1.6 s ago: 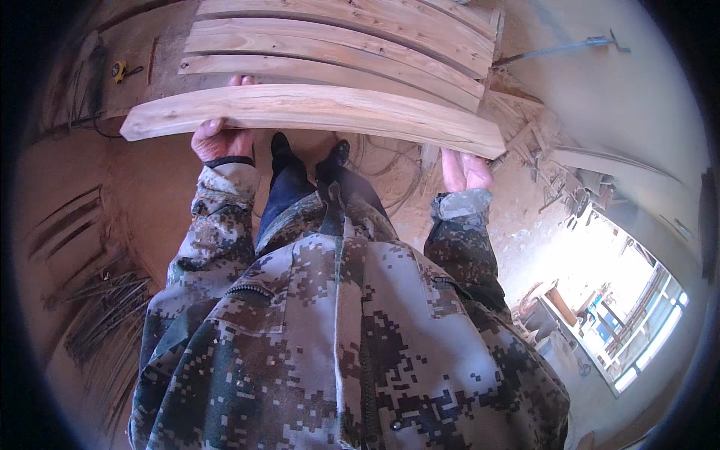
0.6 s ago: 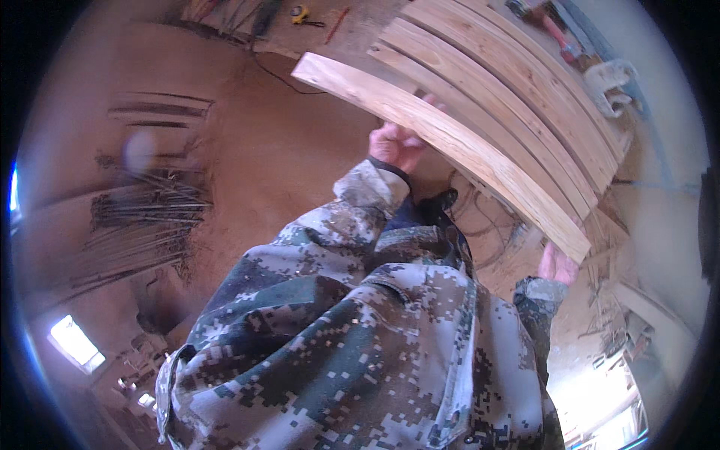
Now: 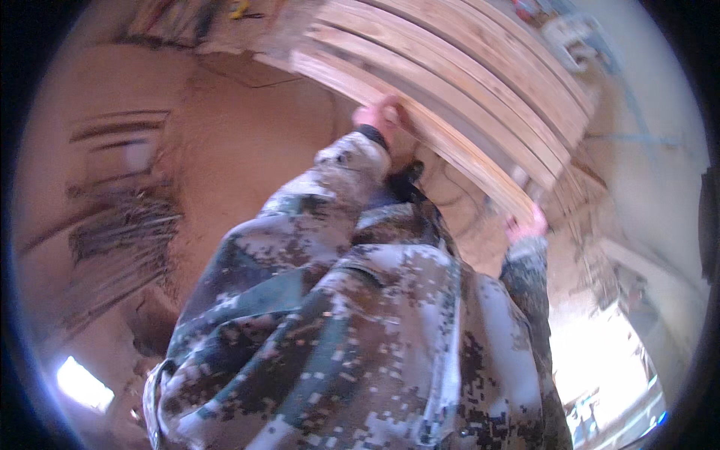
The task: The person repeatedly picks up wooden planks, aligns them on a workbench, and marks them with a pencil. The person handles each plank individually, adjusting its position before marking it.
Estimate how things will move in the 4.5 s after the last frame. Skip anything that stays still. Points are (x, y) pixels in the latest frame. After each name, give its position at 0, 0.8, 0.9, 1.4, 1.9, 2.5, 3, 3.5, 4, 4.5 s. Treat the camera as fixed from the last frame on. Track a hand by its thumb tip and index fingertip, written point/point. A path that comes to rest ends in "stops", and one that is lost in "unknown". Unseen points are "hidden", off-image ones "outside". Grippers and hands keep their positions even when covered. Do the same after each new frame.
curved wooden plank: (433, 128) (439, 141) (439, 142) (443, 145) (420, 137) (415, 144) (415, 144) (427, 155) (422, 158) (446, 169)
curved wooden plank with end knot: (444, 102) (444, 102) (444, 102) (444, 102) (444, 102) (436, 109) (439, 121) (448, 137) stops
left hand: (385, 97)/(389, 100) (376, 112)/(369, 110) (377, 114)/(370, 109) (373, 103)/(378, 107) (381, 111)/(384, 113) (313, 54)/(317, 55) (312, 59)/(319, 62) (308, 97)/(311, 93) (282, 84)/(287, 81) (265, 78)/(271, 77)
right hand: (537, 204)/(520, 201) (532, 200)/(515, 207) (532, 200)/(515, 206) (524, 212)/(519, 205) (528, 207)/(519, 205) (552, 206)/(547, 210) (559, 213)/(552, 218) (547, 226)/(542, 224) (544, 246)/(549, 241) (557, 245)/(557, 239)

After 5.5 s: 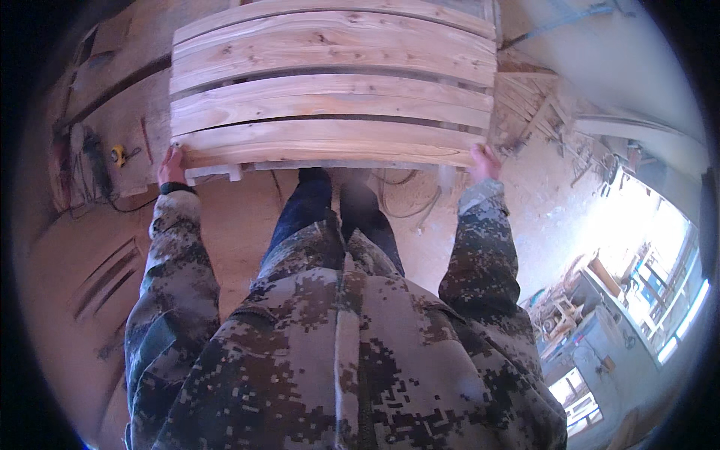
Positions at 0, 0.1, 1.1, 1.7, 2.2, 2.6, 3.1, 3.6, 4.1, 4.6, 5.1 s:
curved wooden plank: (326, 152) (333, 153) (335, 164) stops
curved wooden plank: (330, 105) (330, 105) (327, 105) (315, 111) (327, 125) (327, 109) (317, 149) stops
curved wooden plank: (331, 84) (331, 84) (331, 84) (331, 84) (331, 84) (331, 84) (331, 84) (327, 112) (326, 111) (327, 110) (322, 126)
left hand: (179, 148)/(177, 142) (177, 152)/(178, 146) (185, 121)/(193, 123) (161, 158)/(159, 123) (147, 147)/(151, 133) (165, 130)/(172, 120) (196, 129)/(195, 132) (180, 125)/(186, 128) (161, 140)/(159, 130) (161, 129)/(165, 122) (172, 115)/(182, 135)
right hand: (472, 147)/(475, 142) (474, 148)/(476, 143) (501, 119)/(494, 122) (518, 140)/(513, 125) (520, 140)/(516, 135) (504, 127)/(503, 115) (474, 133)/(482, 134) (484, 119)/(481, 116) (498, 128)/(500, 121) (497, 124)/(494, 115) (491, 129)/(476, 132)

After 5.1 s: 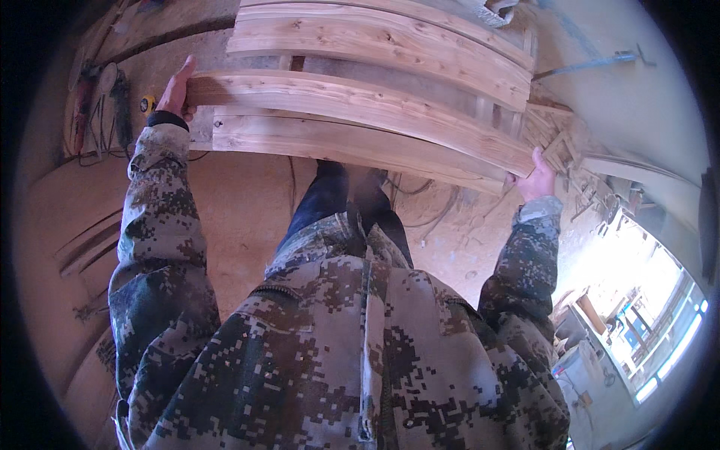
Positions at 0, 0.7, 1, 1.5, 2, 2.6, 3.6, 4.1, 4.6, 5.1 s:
curved wooden plank: (366, 125) (366, 125) (366, 125) (366, 125) (366, 125) (386, 127) (382, 116) stops
curved wooden plank: (366, 103) (374, 91) (375, 90) (370, 76) (373, 108) (381, 107) (372, 102) (497, 85) stops
left hand: (192, 57)/(197, 83) (191, 62)/(205, 66) (187, 67)/(203, 60) (201, 73)/(209, 67) (204, 85)/(206, 95) (200, 94)/(209, 99) (244, 111)/(224, 84) (339, 162)/(373, 119) (337, 156)/(372, 112) (191, 113)/(181, 78)
right hand: (540, 145)/(522, 145) (553, 148)/(539, 141) (554, 141)/(535, 137) (538, 135)/(527, 134) (523, 137)/(520, 143) (530, 153)/(516, 146) (516, 166)/(518, 159) (504, 197)/(502, 190) (509, 177)/(507, 174) (489, 251)/(487, 242)

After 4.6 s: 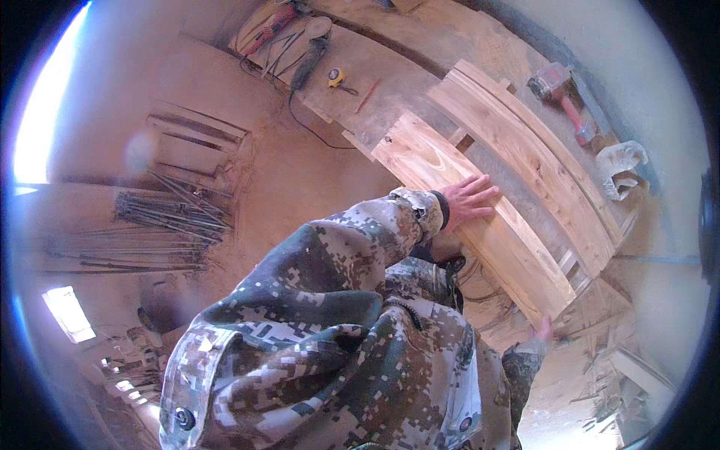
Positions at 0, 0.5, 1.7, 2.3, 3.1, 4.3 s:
red pencil: (367, 97) (383, 95) (625, 297) (626, 302) (599, 339) (575, 344)
left hand: (453, 224)/(492, 210) (370, 121)/(381, 92) (553, 245)/(563, 225) (549, 239)/(562, 223) (543, 251)/(562, 225) (518, 247)/(541, 236)
right hand: (548, 317)/(548, 316) (500, 365)/(502, 358) (609, 302)/(606, 297) (603, 307)/(603, 301) (575, 332)/(578, 325) (565, 329)/(560, 331)

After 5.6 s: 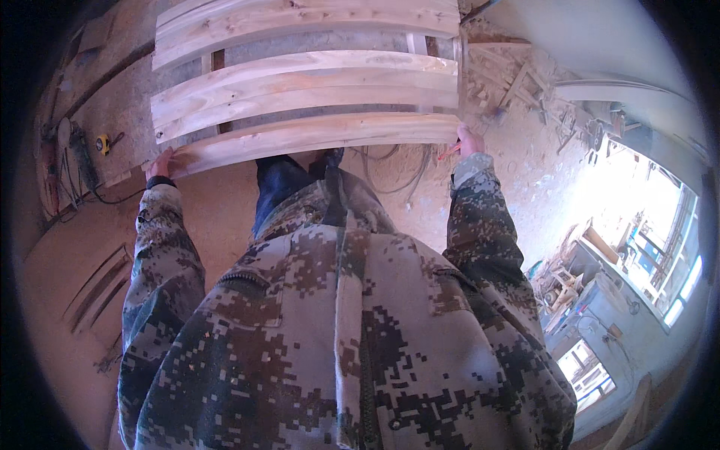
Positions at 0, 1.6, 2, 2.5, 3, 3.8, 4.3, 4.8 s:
curved wooden plank: (313, 133) (290, 120) (285, 119) (291, 121) (299, 131) stops
curved wooden plank: (304, 62) (304, 62) (304, 62) (304, 62) (300, 79) (301, 88) (303, 84) (289, 81)
red pencil: (451, 150) (466, 146) (448, 141) (445, 142) (450, 136) (459, 126) (458, 129) (472, 114)
left hand: (162, 148)/(169, 148) (174, 154)/(172, 140) (175, 147)/(166, 134) (167, 151)/(166, 140) (153, 114)/(155, 109) (143, 123)/(150, 127) (155, 126)/(149, 129) (152, 127)/(149, 135)
right hand: (461, 121)/(453, 126) (465, 124)/(465, 112) (457, 117)/(458, 104) (458, 119)/(461, 104) (459, 94)/(458, 85) (456, 94)/(452, 77) (458, 98)/(449, 78) (471, 84)/(455, 68)

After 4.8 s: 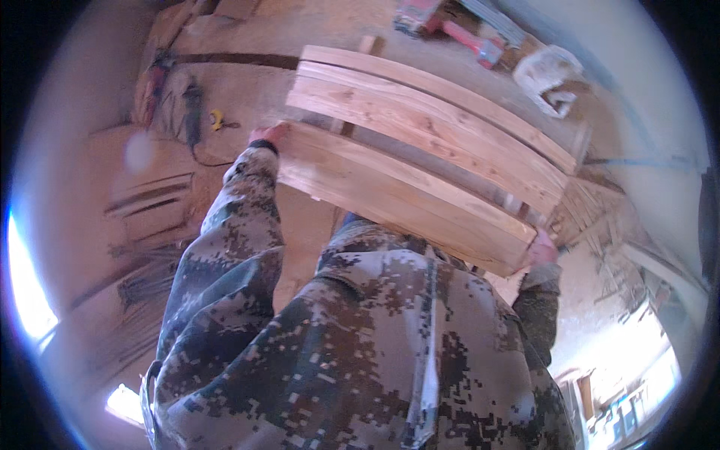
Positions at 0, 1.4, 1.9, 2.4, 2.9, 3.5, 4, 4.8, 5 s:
curved wooden plank: (425, 135) (409, 169) (426, 168) (423, 160) (408, 163) (421, 123) (423, 118) (423, 148) (421, 147)
red pencil: (521, 262) (549, 254) (552, 248) (551, 235) (550, 238) (552, 224) (558, 220) hidden hidden
left hand: (284, 126)/(278, 126) (238, 127)/(237, 119) (239, 126)/(242, 118) (246, 121)/(249, 115) (210, 125)/(220, 111) (278, 95)/(280, 86) (286, 93)/(286, 87) (295, 113)/(294, 96) (289, 102)/(287, 89)
right hand: (534, 240)/(533, 218) (571, 243)/(576, 231) (576, 236)/(579, 224) (569, 232)/(579, 214) (569, 228)/(577, 208) (571, 188)/(571, 181) (571, 187)/(571, 175) (534, 220)/(542, 206) (541, 216)/(546, 210)

